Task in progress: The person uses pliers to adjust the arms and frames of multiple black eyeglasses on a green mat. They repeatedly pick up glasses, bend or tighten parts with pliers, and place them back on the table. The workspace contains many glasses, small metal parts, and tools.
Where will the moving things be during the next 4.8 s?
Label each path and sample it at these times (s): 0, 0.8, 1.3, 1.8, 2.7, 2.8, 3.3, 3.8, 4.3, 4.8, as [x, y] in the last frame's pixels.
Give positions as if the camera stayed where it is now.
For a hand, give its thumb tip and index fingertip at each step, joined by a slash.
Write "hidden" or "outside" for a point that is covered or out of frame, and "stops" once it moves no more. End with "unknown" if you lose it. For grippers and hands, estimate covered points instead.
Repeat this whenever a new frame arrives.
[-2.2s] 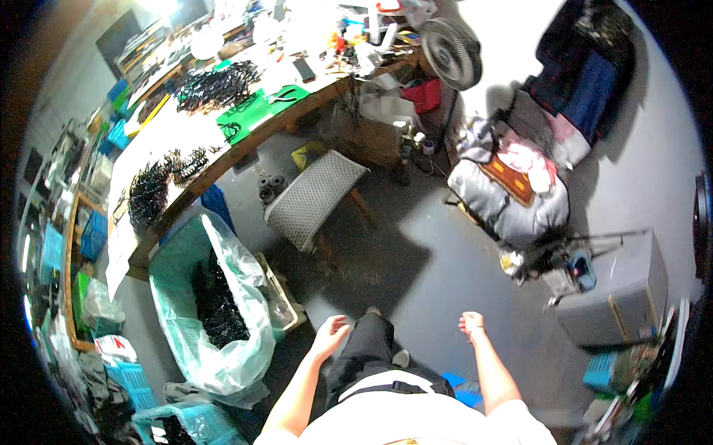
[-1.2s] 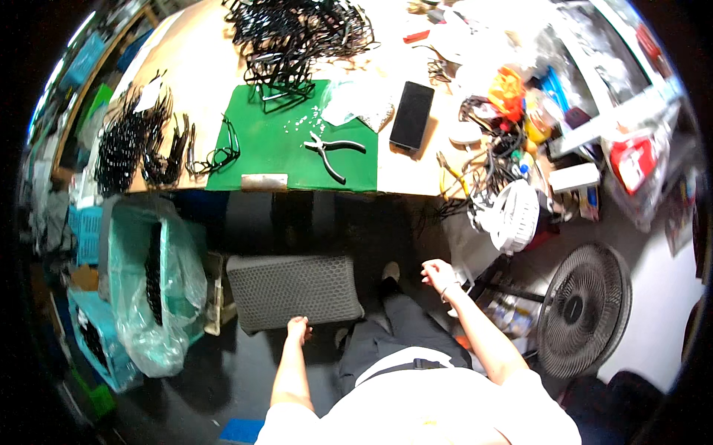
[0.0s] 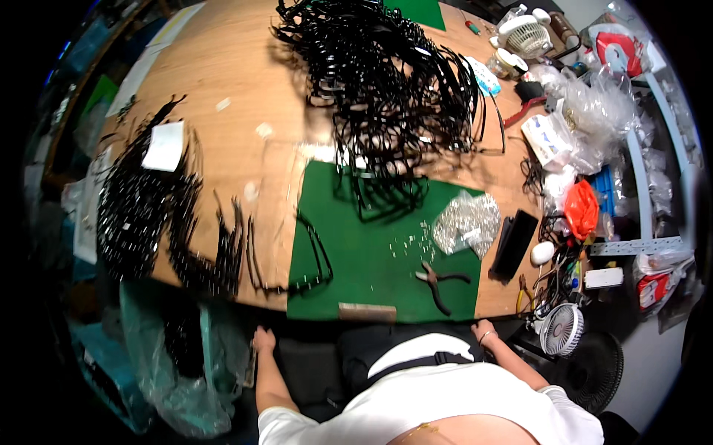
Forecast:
black-handled pliers: [435, 281] [435, 281] [435, 281] [435, 281] [435, 281] [427, 280] [422, 287] [423, 301] [413, 265] [436, 274]
black eyeglass frame: hidden hidden hidden hidden hidden hidden hidden [348, 148] [309, 245] [363, 278]
left hand: [270, 328]/[264, 328] [299, 345]/[289, 333] [304, 345]/[295, 325] [293, 321]/[298, 295] [335, 341]/[331, 316] [340, 362]/[337, 335] [355, 302]/[360, 276] [334, 152]/[340, 146] [306, 241]/[310, 219] [351, 326]/[344, 297]
right hand: [470, 326]/[476, 329] [467, 355]/[464, 349] [451, 345]/[449, 339] [429, 343]/[431, 345] [418, 289]/[438, 276] [417, 289]/[435, 276] [413, 291]/[426, 275] [408, 297]/[415, 294] [419, 270]/[419, 253] [435, 283]/[437, 271]

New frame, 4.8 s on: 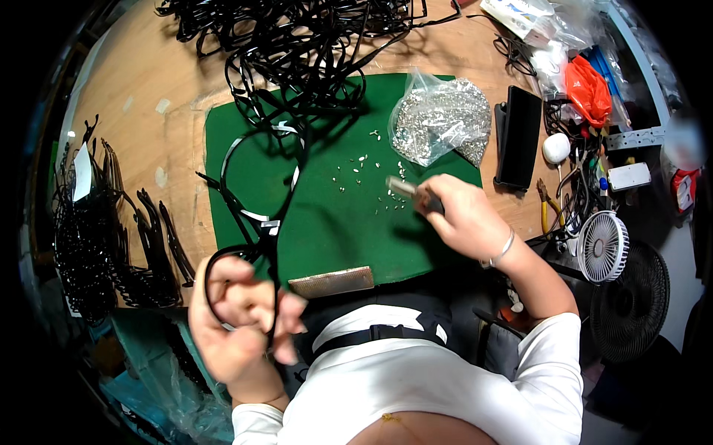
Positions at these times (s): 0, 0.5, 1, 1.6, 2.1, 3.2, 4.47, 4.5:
black-handled pliers: [423, 198] [379, 191] [416, 228] [402, 215] [396, 230] [395, 272] [425, 220] [426, 211]
black eyeglass frame: [265, 231] [327, 217] [334, 191] [341, 187] [338, 195] [330, 199] [328, 252] [333, 252]
left hand: [253, 324]/[246, 271] [372, 292]/[289, 222] [387, 263]/[317, 204] [393, 270]/[319, 202] [387, 287]/[317, 209] [362, 285]/[305, 207] [359, 311]/[311, 250] [359, 312]/[313, 255]
right hand: [427, 213]/[425, 195] [393, 202]/[394, 191] [388, 252]/[392, 243] [386, 251]/[387, 262] [379, 270]/[381, 267] [389, 293]/[401, 276] [417, 238]/[422, 228] [419, 231]/[424, 221]

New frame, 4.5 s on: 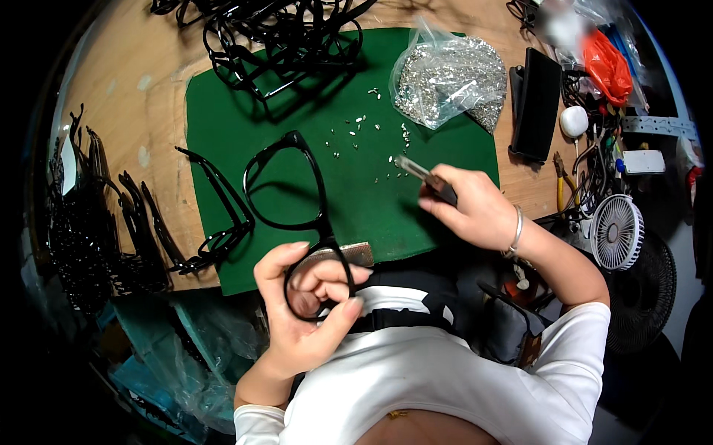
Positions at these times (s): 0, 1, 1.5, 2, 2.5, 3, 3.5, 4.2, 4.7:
black-handled pliers: [435, 182] [419, 186] [404, 179] [413, 263] [407, 253] [408, 202] [398, 203] [404, 214] [425, 187]
black eyeglass frame: [324, 233] [376, 279] [369, 312] [350, 319] [362, 323] [297, 281] [221, 231] [225, 241] [225, 241]
black eyeglass frame: hidden hidden hidden hidden hidden [222, 54] [222, 54] [116, 63] [315, 220]
left hand: [356, 302]/[300, 237] [390, 276]/[367, 223] [384, 309]/[372, 234] [362, 321]/[372, 267] [374, 315]/[375, 256] [321, 281]/[310, 237] [233, 239]/[218, 223] [116, 95]/[144, 78] [298, 320]/[262, 275]
right hand: [426, 205]/[432, 194] [378, 218]/[383, 218] [386, 228]/[385, 235] [403, 295]/[417, 282] [400, 280]/[429, 259] [397, 223]/[407, 211] [387, 225]/[397, 212] [402, 227]/[405, 208] [428, 206]/[428, 184]

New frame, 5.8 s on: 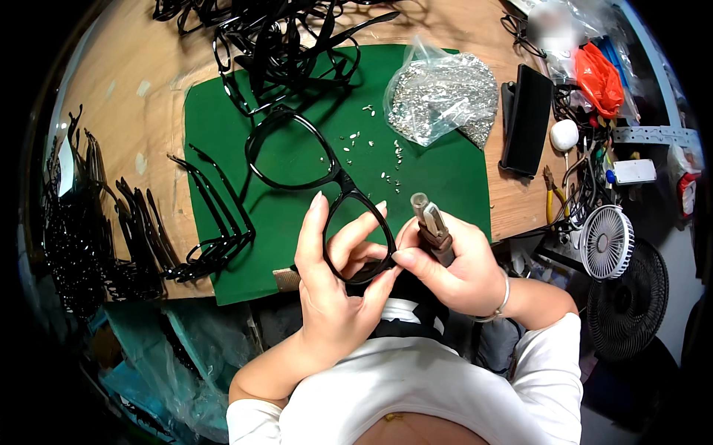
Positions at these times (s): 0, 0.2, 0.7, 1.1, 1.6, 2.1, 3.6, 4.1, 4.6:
black-handled pliers: [436, 236] [430, 209] [400, 225] [394, 292] [401, 250] [385, 209] [401, 188] [398, 194] [395, 204]
black eyeglass frame: [342, 182] [345, 180] [331, 184] [319, 194] [314, 187] [289, 253] [365, 303] [358, 310] [348, 323]
left hand: [395, 270]/[316, 199] [395, 265]/[324, 198] [379, 293]/[296, 196] [358, 305]/[284, 204] [358, 286]/[283, 196] [331, 329]/[259, 246] [381, 305]/[365, 239] [373, 309]/[357, 241] [359, 322]/[351, 253]
right hand: [399, 256]/[405, 249] [398, 247]/[400, 242] [381, 283]/[379, 272] [389, 323]/[397, 304] [399, 282]/[392, 252] [394, 224]/[395, 202] [374, 234]/[376, 238] [365, 240]/[371, 238] [368, 252]/[373, 247]

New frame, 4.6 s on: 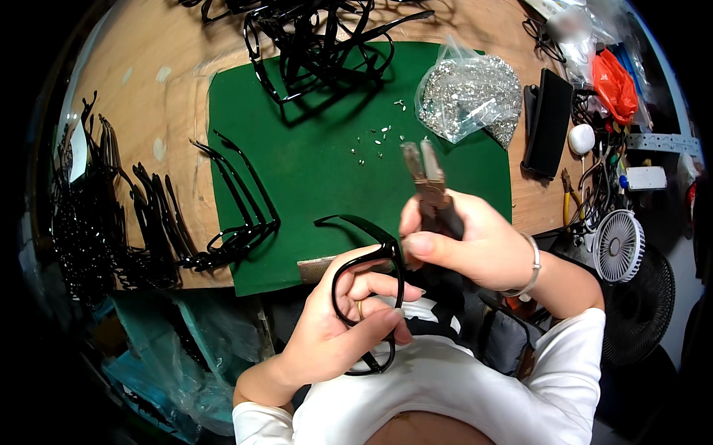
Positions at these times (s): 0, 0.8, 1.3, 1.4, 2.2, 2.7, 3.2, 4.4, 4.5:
black-handled pliers: [433, 196] [418, 262] [416, 224] [417, 220] [414, 233] [433, 216] [447, 190] [469, 224] [466, 206]
black eyeglass frame: [381, 315] [379, 321] [335, 312] [320, 271] [261, 242] stops
black eyeglass frame: [257, 65] [257, 65] [257, 65] [257, 65] [256, 64] [104, 123] [331, 183] [386, 165] [387, 167]
left hand: [391, 314]/[385, 245] [389, 315]/[391, 263] [356, 316]/[344, 259] [336, 271]/[326, 228] [281, 75]/[270, 88] [95, 251]/[112, 164] [281, 296]/[287, 258] [431, 253]/[366, 179] [430, 251]/[368, 182]
right hand: [407, 243]/[409, 239] [416, 278]/[438, 259] [407, 243]/[415, 226] [406, 241]/[415, 226] [408, 252]/[412, 234] [436, 230]/[435, 199] [449, 207]/[451, 190] [433, 241]/[437, 232] [435, 232]/[435, 230]

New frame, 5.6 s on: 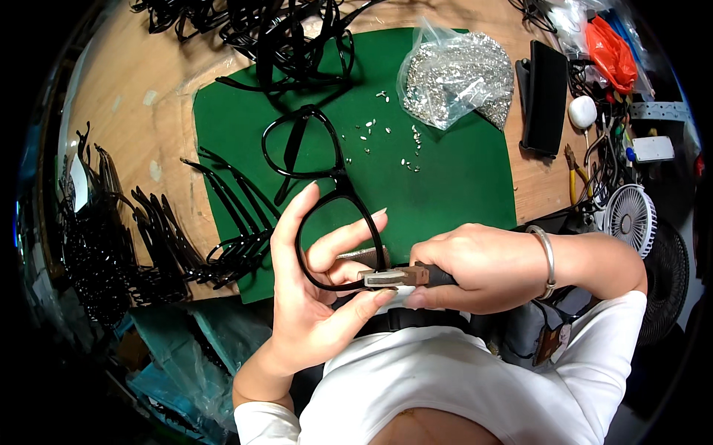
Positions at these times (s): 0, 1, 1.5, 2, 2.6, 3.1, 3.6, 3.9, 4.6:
black-handled pliers: [418, 275] [416, 160] [431, 183] [420, 185] [440, 248] [419, 263] [413, 208] [417, 198] [415, 196]
black eyeglass frame: [341, 181] [345, 261] [381, 289] [392, 287] [372, 319] [375, 325] [382, 317] [311, 271] [311, 285]
left hand: [381, 290]/[305, 189] [379, 347]/[312, 237] [394, 294]/[373, 241] [407, 292]/[389, 235] [380, 327]/[379, 265] [384, 326]/[386, 272] [392, 314]/[391, 253] [331, 271]/[306, 229] [327, 284]/[308, 272]
right hand: [416, 308]/[427, 284] [428, 174]/[427, 160] [416, 204]/[423, 191] [395, 231]/[400, 231] [429, 284]/[428, 266] [412, 283]/[432, 259] [408, 235]/[419, 217] [405, 222]/[419, 211] [404, 221]/[417, 209]

